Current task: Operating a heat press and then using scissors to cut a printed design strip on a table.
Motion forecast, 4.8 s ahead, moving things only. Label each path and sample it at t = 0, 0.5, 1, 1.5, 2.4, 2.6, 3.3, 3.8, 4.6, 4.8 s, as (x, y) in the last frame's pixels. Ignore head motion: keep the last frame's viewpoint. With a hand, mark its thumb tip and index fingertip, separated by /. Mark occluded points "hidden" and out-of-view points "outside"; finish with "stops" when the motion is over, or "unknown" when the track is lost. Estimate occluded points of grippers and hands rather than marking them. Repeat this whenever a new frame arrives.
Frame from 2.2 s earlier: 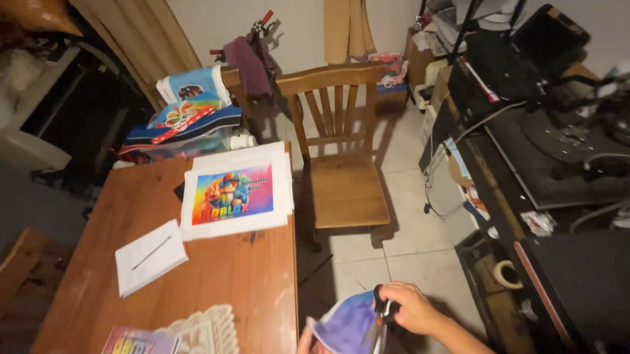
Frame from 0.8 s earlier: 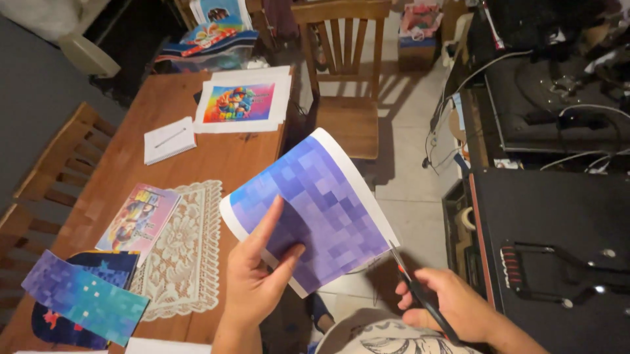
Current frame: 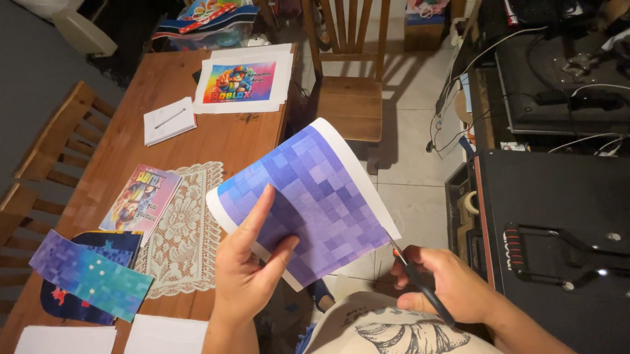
black-handled scissors: (411, 272) (400, 264) (398, 265) (398, 267) (400, 268) (400, 270) (404, 277) (406, 280) (412, 281) (412, 281)
purple and teal pixel-print strip with white border: (305, 205) (290, 202) (280, 209) (295, 217) (306, 221) (306, 225) (319, 235) (325, 238) (336, 242) (338, 242)
left hand: (291, 241)/(268, 192) (280, 242)/(254, 195) (272, 249)/(238, 203) (283, 257)/(253, 211) (292, 259)/(267, 213) (294, 262)/(269, 214) (304, 272)/(287, 227) (309, 274)/(292, 231) (320, 285)/(313, 243) (320, 281)/(311, 238)
right hand: (395, 303)/(398, 277) (384, 291)/(395, 277) (382, 291)/(408, 288) (382, 290)/(403, 288) (381, 281)/(402, 285) (380, 283)/(410, 291) (371, 286)/(375, 285) (376, 293)/(381, 288) (375, 296)/(369, 285) (374, 299)/(366, 277)

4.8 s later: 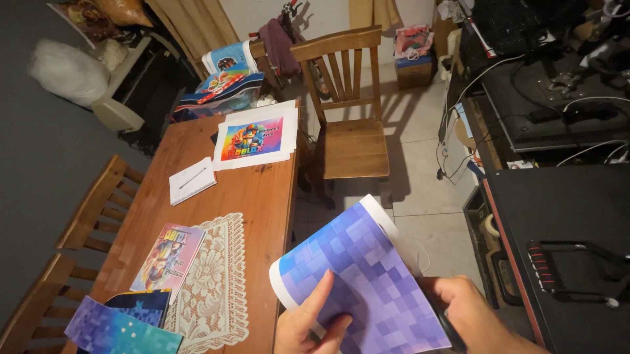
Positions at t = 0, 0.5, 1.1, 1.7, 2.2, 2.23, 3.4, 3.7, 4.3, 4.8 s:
black-handled scissors: (433, 307) (433, 306) (421, 297) (435, 306) (430, 298) (430, 298) (429, 296) (430, 298) (431, 293) (429, 284)
purple and teal pixel-print strip with white border: (356, 275) (359, 275) (356, 278) (318, 238) (319, 248) (319, 248) (327, 253) (329, 255) (336, 249) (336, 253)
left hand: (344, 316)/(331, 274) (351, 322)/(340, 277) (308, 256)/(306, 221) (312, 271)/(276, 236) (310, 277)/(267, 248) (310, 278)/(268, 248) (323, 293)/(288, 264) (333, 297)/(299, 268) (340, 296)/(309, 270) (296, 295)/(243, 270)
right hand: (399, 329)/(389, 308) (398, 316)/(385, 301) (427, 308)/(434, 312) (393, 312)/(379, 297) (401, 319)/(406, 323) (402, 319)/(411, 325) (393, 308)/(404, 314) (397, 317)/(377, 294) (388, 314)/(378, 289) (392, 297)/(407, 299)

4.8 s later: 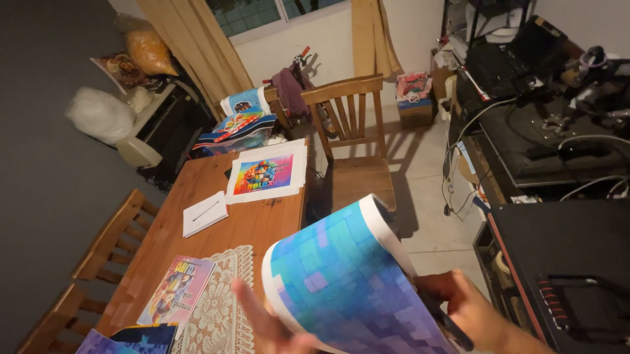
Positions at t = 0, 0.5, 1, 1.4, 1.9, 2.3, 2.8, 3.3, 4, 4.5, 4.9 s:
black-handled scissors: (433, 308) (431, 288) (427, 297) (425, 296) (426, 290) (427, 292) (428, 290) (426, 289) (426, 287) stops
purple and teal pixel-print strip with white border: (345, 275) (332, 247) (297, 231) (301, 235) (312, 232) (311, 233) (316, 233) (319, 234) (331, 239) (332, 237) (314, 226)
left hand: (307, 315)/(259, 289) (295, 245)/(274, 205) (297, 277)/(260, 253) (296, 277)/(255, 254) (307, 279)/(273, 254) (312, 278)/(279, 252) (319, 282)/(289, 254) (323, 286)/(295, 258) (334, 296)/(314, 266) (319, 306)/(282, 265) (294, 258)/(263, 229)
right hand: (398, 320)/(413, 323) (417, 299)/(426, 301) (418, 302)/(414, 306) (405, 305)/(423, 311) (410, 297)/(416, 307) (401, 300)/(407, 303) (399, 298)/(406, 301) (396, 294)/(415, 305) (395, 305)/(393, 295) (396, 297)/(397, 293) (395, 295)/(393, 282)

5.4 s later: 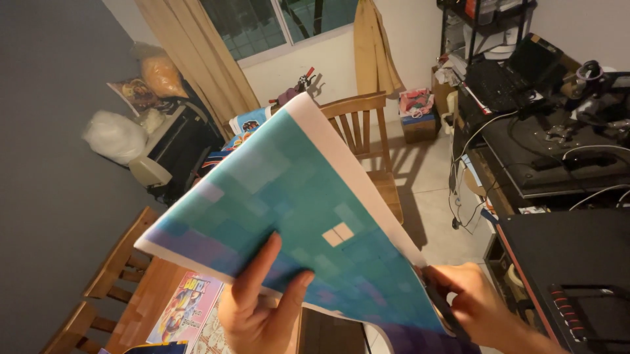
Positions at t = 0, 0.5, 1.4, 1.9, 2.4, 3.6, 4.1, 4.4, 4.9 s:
black-handled scissors: (435, 296) (433, 294) (438, 300) (436, 291) (435, 286) (443, 284) stops
purple and teal pixel-print strip with white border: (320, 231) (328, 242) (345, 255) (355, 258) (356, 256) (373, 264) (378, 267) (383, 272) (387, 280)
left hand: (308, 273)/(274, 245) (318, 283)/(287, 256) (338, 294)/(317, 266) (345, 294)/(323, 266) (351, 297)/(332, 268) (369, 311)/(353, 277) (371, 312)/(357, 276) (376, 317)/(367, 281) (377, 329)/(374, 287)
right hand: (422, 299)/(439, 304) (424, 289)/(435, 307) (406, 313)/(408, 304) (403, 316)/(404, 298) (413, 302)/(406, 292) (428, 293)/(412, 271) (413, 293)/(407, 271) (411, 286)/(409, 275) (413, 294)/(409, 257)

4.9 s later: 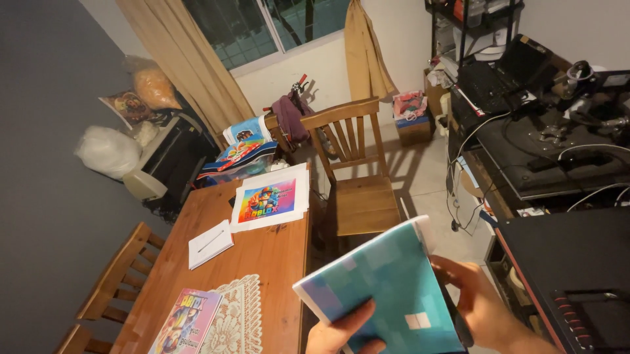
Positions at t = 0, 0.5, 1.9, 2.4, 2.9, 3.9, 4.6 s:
black-handled scissors: (446, 295) (442, 298) (453, 223) (514, 281) (492, 297) (400, 304) (268, 322)
purple and teal pixel-print strip with white border: (386, 295) (383, 298) (392, 243) (395, 276) (425, 300) (250, 282) (248, 296)
left hand: (377, 346)/(372, 304) (376, 353)/(371, 311) outside/(478, 331) (375, 277)/(366, 260) unknown
right hand: (413, 310)/(407, 270) (412, 305)/(407, 286) (413, 245)/(429, 265) (471, 293)/(471, 286) (465, 323)/(474, 323) (394, 322)/(397, 323) (285, 343)/(277, 330)

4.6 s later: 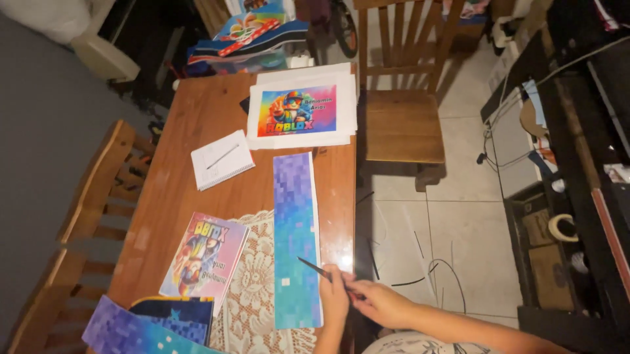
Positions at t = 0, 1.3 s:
black-handled scissors: (327, 274) (543, 301)
left hand: (331, 265)/(346, 269) (569, 298)/(545, 284)
right hand: (355, 304)/(342, 287) (622, 295)/outside

